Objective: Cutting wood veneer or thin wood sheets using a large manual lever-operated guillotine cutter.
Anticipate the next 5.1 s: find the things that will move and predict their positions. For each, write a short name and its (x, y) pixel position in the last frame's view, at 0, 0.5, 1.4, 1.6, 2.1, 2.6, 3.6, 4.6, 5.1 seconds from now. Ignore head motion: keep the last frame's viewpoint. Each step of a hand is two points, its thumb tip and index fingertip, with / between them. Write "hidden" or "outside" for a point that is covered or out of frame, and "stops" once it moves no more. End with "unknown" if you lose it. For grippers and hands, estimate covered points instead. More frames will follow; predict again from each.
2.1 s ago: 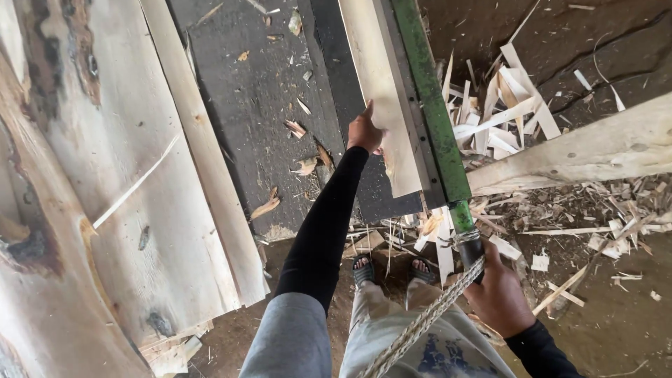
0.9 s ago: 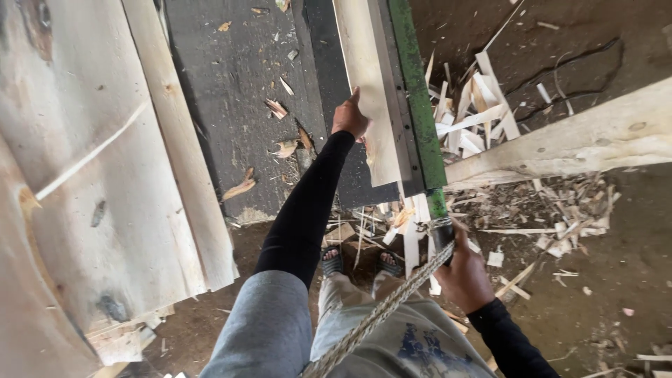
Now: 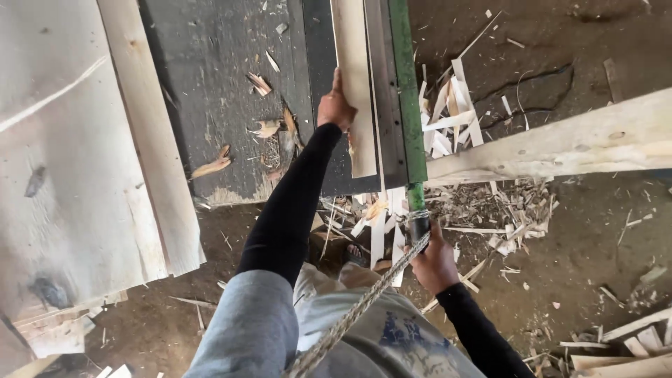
green guillotine cutter lever with blade: (404, 100) (418, 82) (424, 76) (424, 74) (417, 86) (411, 91) (412, 66) (417, 78) (411, 90)
narrow veneer strip with notched end: (355, 79) (334, 72) (260, 132) (257, 131) (164, 116) (194, 106) (252, 109) (221, 156) (204, 132)
left hand: (347, 108)/(334, 68) (325, 138)/(322, 132) (255, 153)/(274, 152) (248, 151)/(258, 145) (173, 124)/(174, 118) (196, 111)/(199, 108) (239, 107)/(242, 117) (244, 121)/(247, 110) (256, 112)/(259, 105)
right hand: (407, 245)/(419, 224) (423, 253)/(429, 246) (434, 252)/(437, 238) (431, 254)/(436, 241) (425, 255)/(431, 227) (419, 242)/(425, 230) (416, 250)/(426, 236) (421, 252)/(429, 237) (421, 257)/(431, 236)

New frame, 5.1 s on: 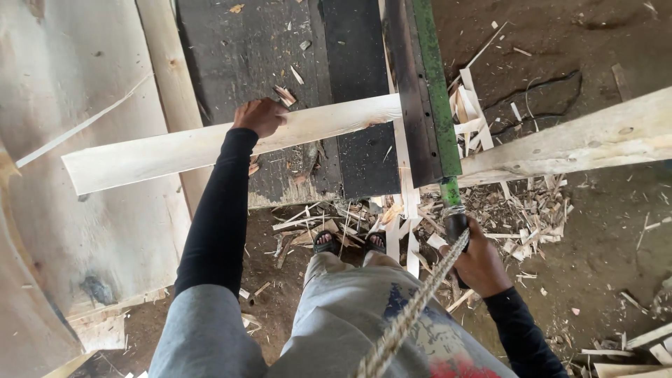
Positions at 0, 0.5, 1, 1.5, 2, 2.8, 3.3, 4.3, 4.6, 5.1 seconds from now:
green guillotine cutter lever with blade: (429, 94) (419, 115) (430, 112) (436, 84) (441, 88) (429, 79) (427, 86) (409, 105) (411, 107) (417, 112)
narrow veneer strip with notched end: (236, 141) (244, 131) (274, 114) (286, 125) (314, 126) (376, 73) (379, 75) (370, 88) (372, 89) (361, 120)
left hand: (284, 122)/(286, 116) (295, 119)/(297, 112) (268, 92)/(262, 88) (287, 214)/(267, 201) (325, 210)/(324, 205) (375, 146)/(352, 112) (380, 137)/(358, 103) (371, 139)/(355, 104) (372, 143)/(362, 129) (366, 194)/(362, 188)
right hand: (446, 248)/(454, 229) (425, 246)/(446, 224) (443, 250)/(457, 234) (445, 240)/(454, 234) (453, 243)/(456, 228) (449, 243)/(455, 213) (437, 241)/(451, 215) (414, 237)/(427, 219) (418, 241)/(430, 223) (430, 240)/(434, 224)

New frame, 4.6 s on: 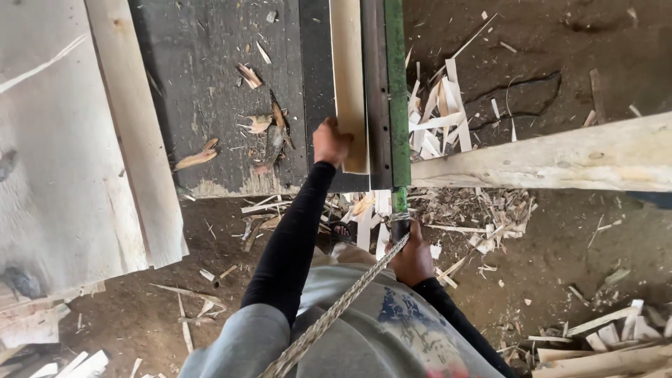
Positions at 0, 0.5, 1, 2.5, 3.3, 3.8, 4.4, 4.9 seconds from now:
green guillotine cutter lever with blade: (394, 100) (403, 108) (412, 45) stops
narrow veneer strip with notched end: (349, 79) (325, 112) (329, 128) (262, 61) stops
long veneer strip with small knot: hidden hidden hidden (388, 59) (369, 76) (395, 59) (233, 33) (233, 33)
left hand: (350, 136)/(341, 119) (338, 191)/(335, 185) (348, 219)/(345, 213) (333, 146)/(307, 123) (333, 146)/(306, 125) (331, 158)/(305, 137) (334, 149)/(305, 130) (333, 148)/(307, 127)
right hand: (390, 244)/(405, 225) (401, 245)/(408, 227) (365, 220)/(361, 219) (356, 174)/(368, 153) (366, 167)/(365, 165) (428, 140)/(428, 134) (368, 194)/(378, 187) (359, 197)/(359, 182)

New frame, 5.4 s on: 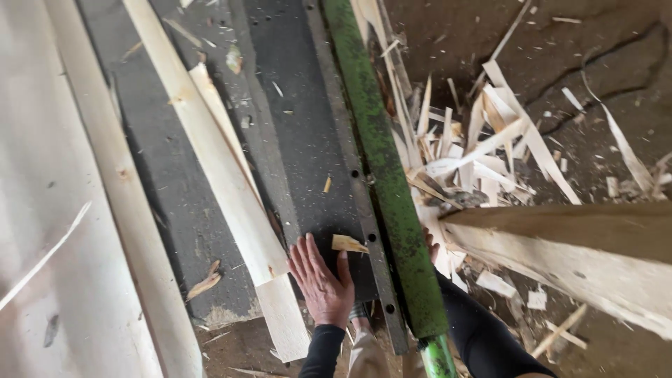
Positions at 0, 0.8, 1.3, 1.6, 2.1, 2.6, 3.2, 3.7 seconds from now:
narrow veneer strip with notched end: (242, 168) (242, 168) (242, 168) (242, 168) (242, 168) (242, 168) (242, 168) (275, 249)
long veneer strip with small knot: (212, 152) (212, 152) (212, 152) (212, 152) (212, 152) (212, 152) (214, 152) (220, 205)
wide veneer piece with dark bark patch: (410, 158) (417, 161) (445, 106) (496, 55) (318, 57) (181, 140) stops
left hand: (341, 252)/(304, 236) (340, 253)/(304, 236) (339, 255)/(304, 238) (343, 257)/(309, 239) (314, 298)/(262, 277) (287, 276)/(254, 268) (265, 247)/(256, 244) (297, 337)/(276, 301)
right hand: (413, 249)/(409, 231) (448, 273)/(442, 256) (494, 253)/(498, 236) (546, 245)/(553, 239) outside/(297, 377) outside/(168, 333) (438, 273)/(439, 254) (314, 326)/(318, 298)

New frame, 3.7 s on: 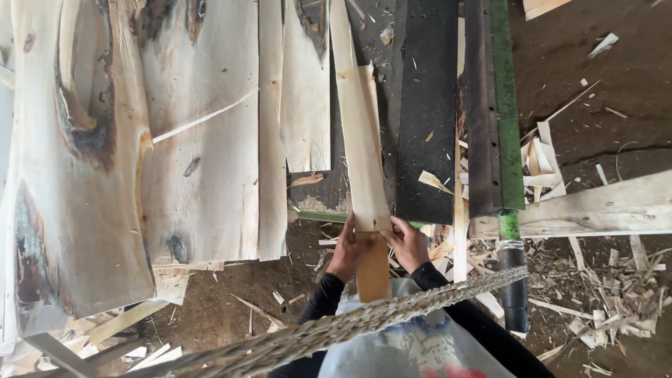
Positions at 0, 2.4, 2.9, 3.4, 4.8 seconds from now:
green guillotine cutter lever with blade: (500, 110) (500, 110) (500, 110) (500, 110) (489, 95)
narrow veneer strip with notched end: (376, 168) (354, 145) stops
long veneer strip with small knot: (356, 121) (432, 144) (439, 134) (433, 127) (447, 91)
right hand: (383, 232)/(390, 217) (440, 235)/(443, 227) (441, 240)/(444, 233) (439, 224)/(442, 222) (476, 272)/(496, 254)

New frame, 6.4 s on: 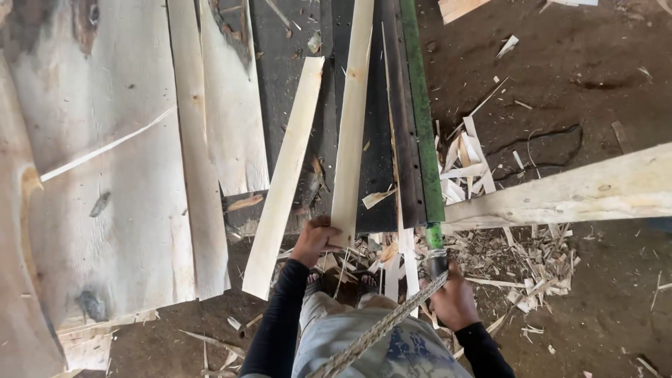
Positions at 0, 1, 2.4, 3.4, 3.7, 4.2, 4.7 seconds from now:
green guillotine cutter lever with blade: (420, 121) (430, 120) (433, 107) stops
narrow veneer strip with notched end: (288, 173) (288, 173) (287, 188) (166, 222) outside hidden hidden
long veneer strip with small knot: (352, 121) (325, 135) (319, 179) (134, 248) outside hidden hidden
left hand: (337, 234)/(336, 215) (302, 247)/(308, 248) (333, 244)/(330, 241) (223, 294)/(218, 284) outside (182, 363)/(192, 346) (293, 303)/(299, 293)
right hand: (422, 279)/(437, 267) (457, 271)/(451, 259) (366, 311)/(373, 271) (333, 278)/(333, 272) outside/(56, 341) (227, 321)/(227, 309) (303, 318)/(303, 306)

